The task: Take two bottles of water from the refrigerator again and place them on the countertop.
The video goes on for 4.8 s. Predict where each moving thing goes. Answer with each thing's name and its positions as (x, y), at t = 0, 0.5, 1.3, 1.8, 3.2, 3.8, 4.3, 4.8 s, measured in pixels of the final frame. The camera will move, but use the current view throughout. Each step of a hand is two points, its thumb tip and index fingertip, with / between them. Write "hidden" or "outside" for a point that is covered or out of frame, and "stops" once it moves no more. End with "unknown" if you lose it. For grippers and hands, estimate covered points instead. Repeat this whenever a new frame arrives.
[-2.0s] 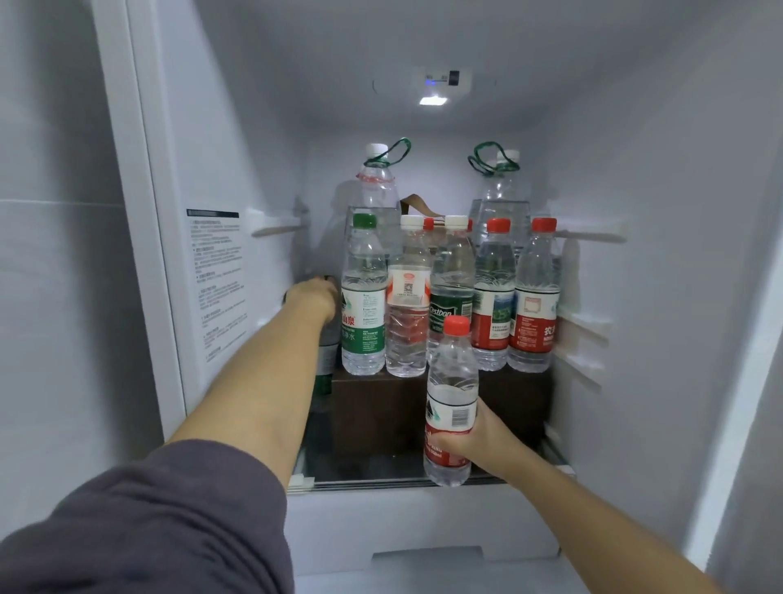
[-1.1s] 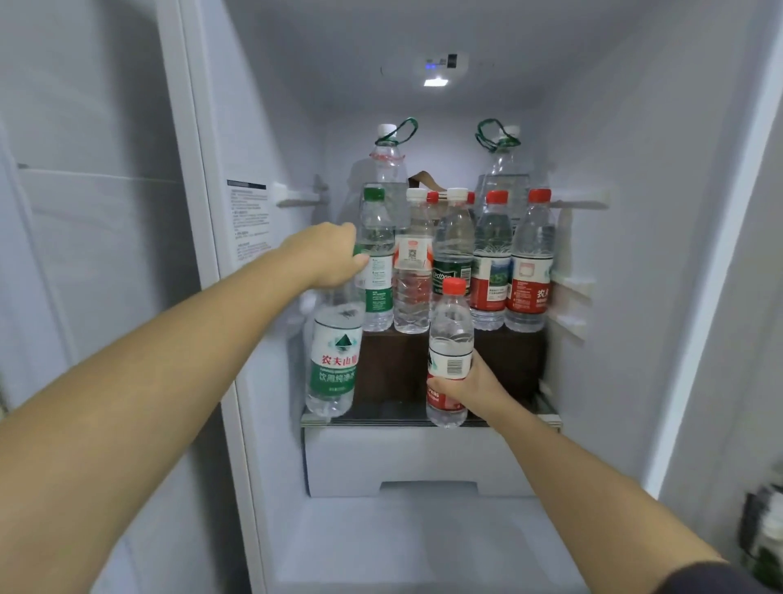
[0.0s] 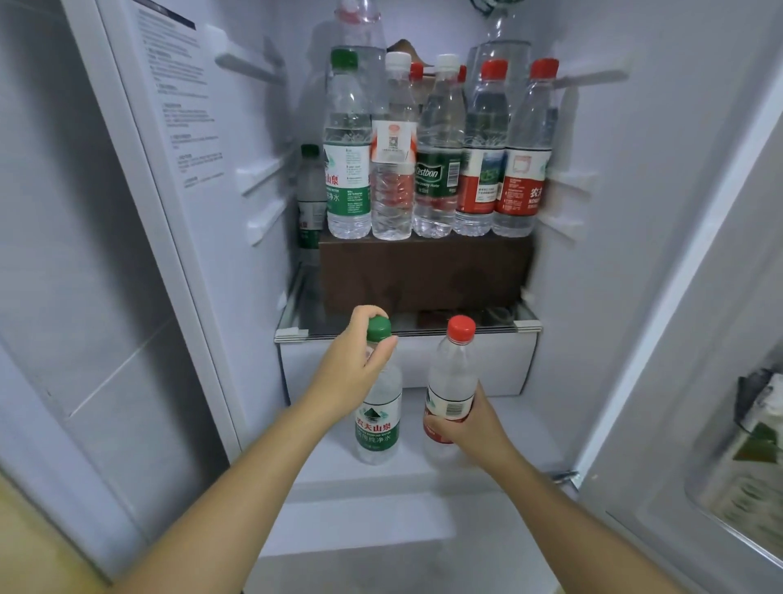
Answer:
red-capped water bottle: (451, 382) (451, 383) (474, 392) (601, 545) hidden hidden hidden hidden
green-capped water bottle: (378, 393) (377, 389) (390, 374) (498, 494) hidden hidden hidden hidden
left hand: (392, 336)/(387, 322) (403, 419)/(361, 363) (412, 422)/(393, 391) (513, 546)/(485, 486) unknown
right hand: (426, 423)/(445, 387) (429, 426)/(451, 384) (447, 427)/(465, 400) (539, 563)/(559, 520) unknown

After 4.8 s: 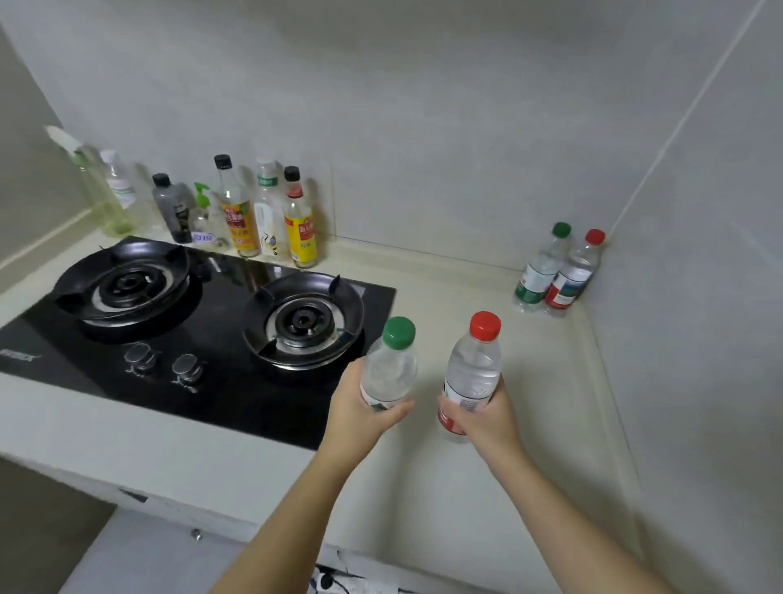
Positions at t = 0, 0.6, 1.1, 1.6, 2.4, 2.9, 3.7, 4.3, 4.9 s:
red-capped water bottle: (471, 375) (510, 346) (509, 342) (520, 294) (512, 266) (511, 261) (511, 260) (511, 260) hidden
green-capped water bottle: (388, 370) (457, 333) (454, 331) (475, 284) (482, 257) (481, 254) (481, 256) (481, 256) hidden
left hand: (411, 406)/(388, 362) (470, 361)/(453, 335) (457, 369)/(445, 348) (476, 323)/(465, 306) (483, 294)/(470, 278) (482, 293)/(467, 274) (466, 316)/(456, 293) (338, 452)/(287, 397) unknown
right hand: (441, 402)/(460, 379) (482, 366)/(504, 345) (482, 379)/(503, 372) (497, 329)/(515, 325) (494, 301)/(514, 301) (498, 299)/(509, 299) (497, 325)/(509, 309) (357, 410)/(363, 353) unknown

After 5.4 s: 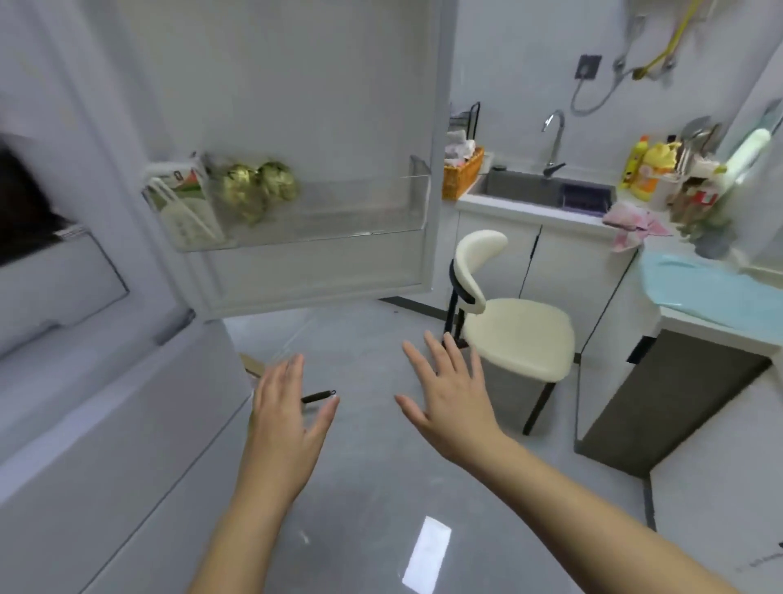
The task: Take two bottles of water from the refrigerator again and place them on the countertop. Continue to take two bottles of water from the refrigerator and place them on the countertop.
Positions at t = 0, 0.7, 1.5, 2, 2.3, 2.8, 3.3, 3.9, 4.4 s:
white-capped water bottle with orange and white label: hidden outside outside outside outside outside outside (23, 308) (43, 318)
left hand: (332, 394)/(296, 348) (47, 340)/outside outside outside outside outside outside outside outside
right hand: (397, 389)/(406, 338) (108, 327)/(87, 280) outside outside outside outside outside outside (41, 362)/(24, 345)

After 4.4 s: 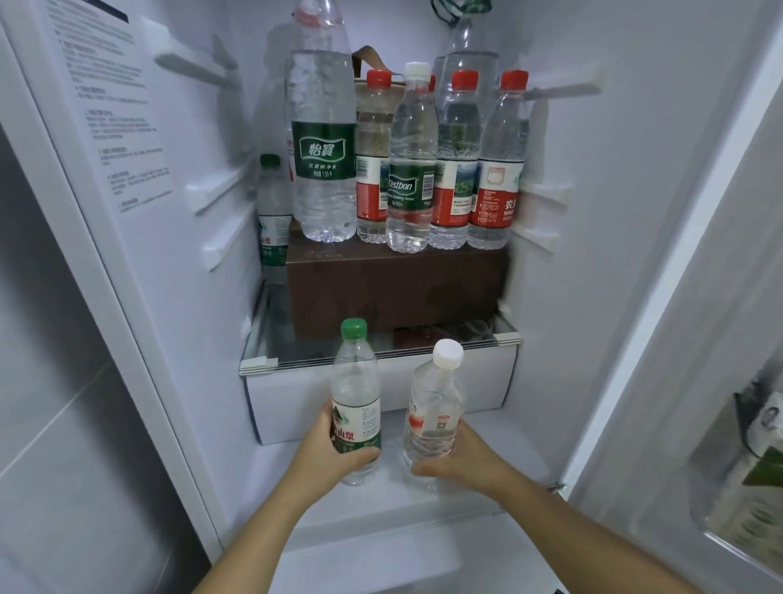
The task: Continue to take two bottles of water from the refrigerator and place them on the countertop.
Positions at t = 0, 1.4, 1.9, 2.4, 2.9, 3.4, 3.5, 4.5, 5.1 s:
green-capped water bottle: (356, 402) (435, 444) outside outside hidden hidden hidden hidden hidden
white-capped water bottle with orange and white label: (434, 413) (526, 473) outside hidden hidden hidden hidden hidden hidden
left hand: (376, 456)/(355, 406) (463, 539)/(440, 474) outside unknown
right hand: (412, 469)/(409, 432) (476, 527)/(493, 482) outside unknown

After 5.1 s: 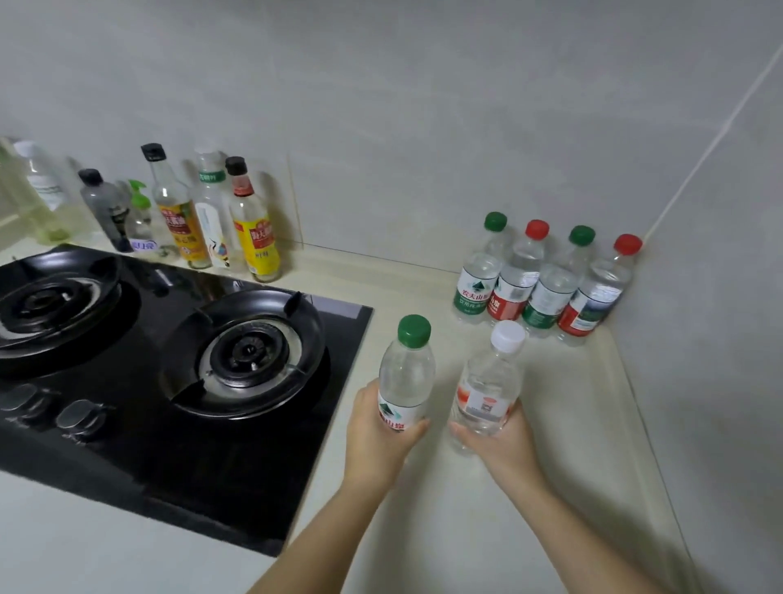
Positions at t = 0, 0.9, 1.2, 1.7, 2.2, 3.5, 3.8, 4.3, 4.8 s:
green-capped water bottle: (405, 378) (454, 346) (497, 329) (537, 311) (556, 304) (570, 305) stops
white-capped water bottle with orange and white label: (487, 386) (538, 358) (572, 347) (592, 326) (605, 320) stops
left hand: (432, 424)/(405, 388) (456, 402)/(439, 365) (492, 384)/(474, 350) (526, 365)/(506, 335) (542, 355)/(520, 327) (550, 352)/(538, 329) (552, 352)/(538, 327) (552, 351)/(537, 324) (551, 356)/(533, 320)
right hand: (448, 432)/(473, 399) (495, 394)/(533, 381) (531, 381)/(557, 368) (556, 354)/(586, 358) (572, 348)/(611, 357) (578, 340)/(590, 355) (577, 339)/(590, 355) (587, 340)/(601, 352) (584, 343)/(601, 354)

